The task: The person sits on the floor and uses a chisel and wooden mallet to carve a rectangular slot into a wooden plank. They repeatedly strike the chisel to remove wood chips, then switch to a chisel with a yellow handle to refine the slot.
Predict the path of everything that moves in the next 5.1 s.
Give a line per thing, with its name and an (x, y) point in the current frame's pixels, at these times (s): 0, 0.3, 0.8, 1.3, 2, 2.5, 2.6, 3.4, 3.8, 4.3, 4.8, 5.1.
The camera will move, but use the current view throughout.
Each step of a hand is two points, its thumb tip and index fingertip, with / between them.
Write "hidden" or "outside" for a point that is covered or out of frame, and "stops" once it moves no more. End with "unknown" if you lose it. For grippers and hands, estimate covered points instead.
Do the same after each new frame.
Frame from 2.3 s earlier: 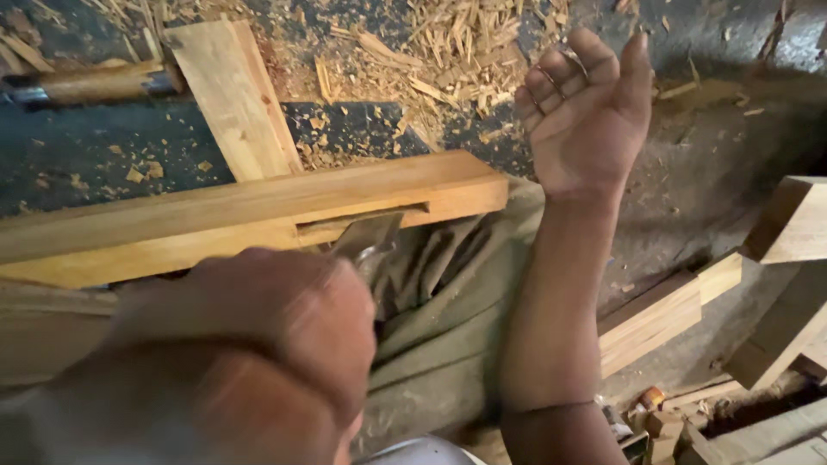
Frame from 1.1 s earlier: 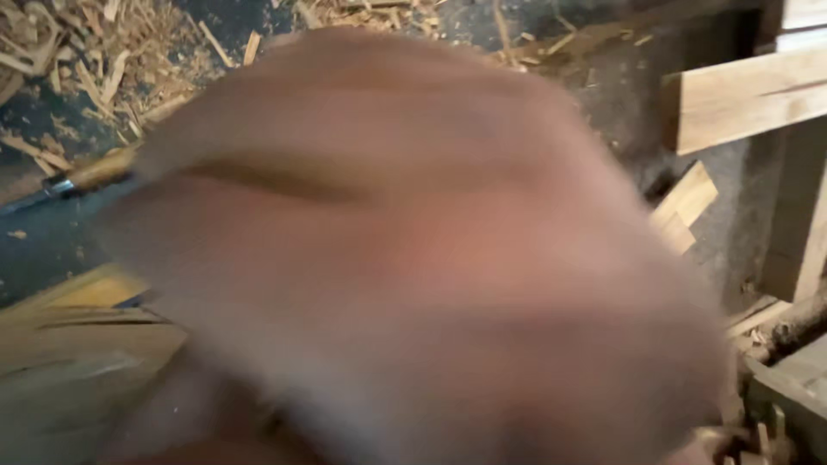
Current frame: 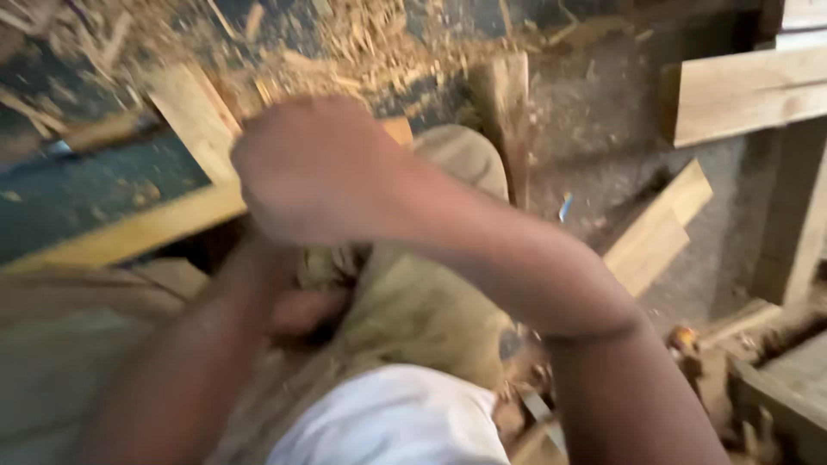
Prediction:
chisel with yellow and black handle: hidden hidden (316, 204) (223, 191) (236, 248) (196, 248) (186, 249) (63, 251) (354, 7) (343, 21) stops
chisel with wooden handle: (71, 145) (71, 145) (71, 145) (71, 145) (71, 145) (71, 145) (71, 145) (96, 138) (109, 135) (166, 208) (260, 188) (266, 188)
left hand: (365, 211)/(356, 201) (361, 202)/(354, 191) (369, 191)/(347, 194) (216, 254)/(184, 247) (266, 201)/(222, 206) (319, 199)/(304, 189) (318, 199)/(308, 187) (264, 168)/(243, 144) (147, 146)/(116, 93) (153, 170)/(149, 162) (303, 179)/(276, 166) (305, 187)/(293, 169)
right hand: (264, 214)/(278, 197) (265, 192)/(269, 172) outside outside outside (133, 299)/(181, 254) (101, 289)/(182, 252) (277, 174)/(269, 112) (396, 58)/(408, 31) (387, 12)/(398, 3) outside/(381, 4) (383, 2)/(388, 6)

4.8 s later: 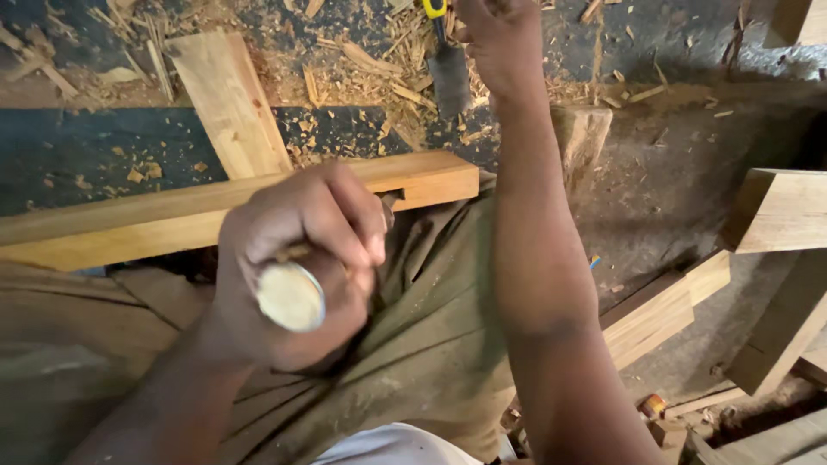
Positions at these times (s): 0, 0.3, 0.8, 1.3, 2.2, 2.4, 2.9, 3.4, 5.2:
chisel with wooden handle: (313, 265) (323, 263) (402, 248) (411, 231) (426, 203) (404, 165) (504, 47) (467, 36) (467, 36)
long wooden plank with rectangular slot: (213, 214) (213, 214) (213, 214) (213, 214) (213, 214) (213, 214) (155, 205) (163, 186) outside
left hand: (376, 270)/(350, 257) (378, 284)/(369, 262) (433, 262)/(422, 249) (278, 249)/(290, 292) (422, 223)/(429, 201) (419, 265)/(395, 178) (189, 227)/(202, 178) (226, 211)/(242, 166) (117, 318)/(30, 278)
right hand: outside outside/(465, 2) (465, 102)/(470, 125) (236, 259)/(348, 222) (435, 220)/(403, 155) (434, 211)/(475, 138) (486, 73)/(506, 77) (577, 51)/(523, 59) (540, 109)/(537, 105)

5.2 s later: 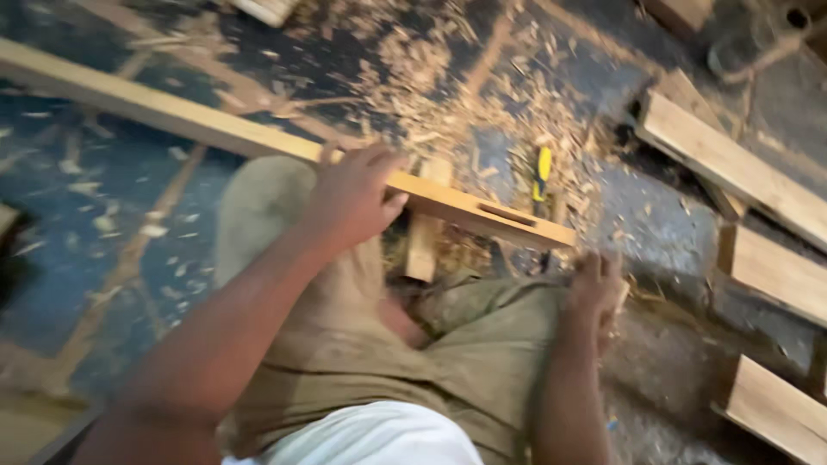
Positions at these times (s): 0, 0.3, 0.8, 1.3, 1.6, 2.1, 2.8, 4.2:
long wooden plank with rectangular slot: (284, 145) (99, 69) stops
left hand: (389, 203)/(388, 166) (146, 271)/(110, 269) (179, 289)/(161, 293) (185, 280)/(172, 280) (184, 256)/(170, 252) (172, 265)/(161, 255) (169, 294)/(155, 283) (176, 342)/(173, 323)
right hand: (592, 257)/(590, 257) (531, 245)/(527, 247) (335, 42)/(343, 7) outside outside outside (516, 147)/(547, 97) (556, 386)/(593, 374)

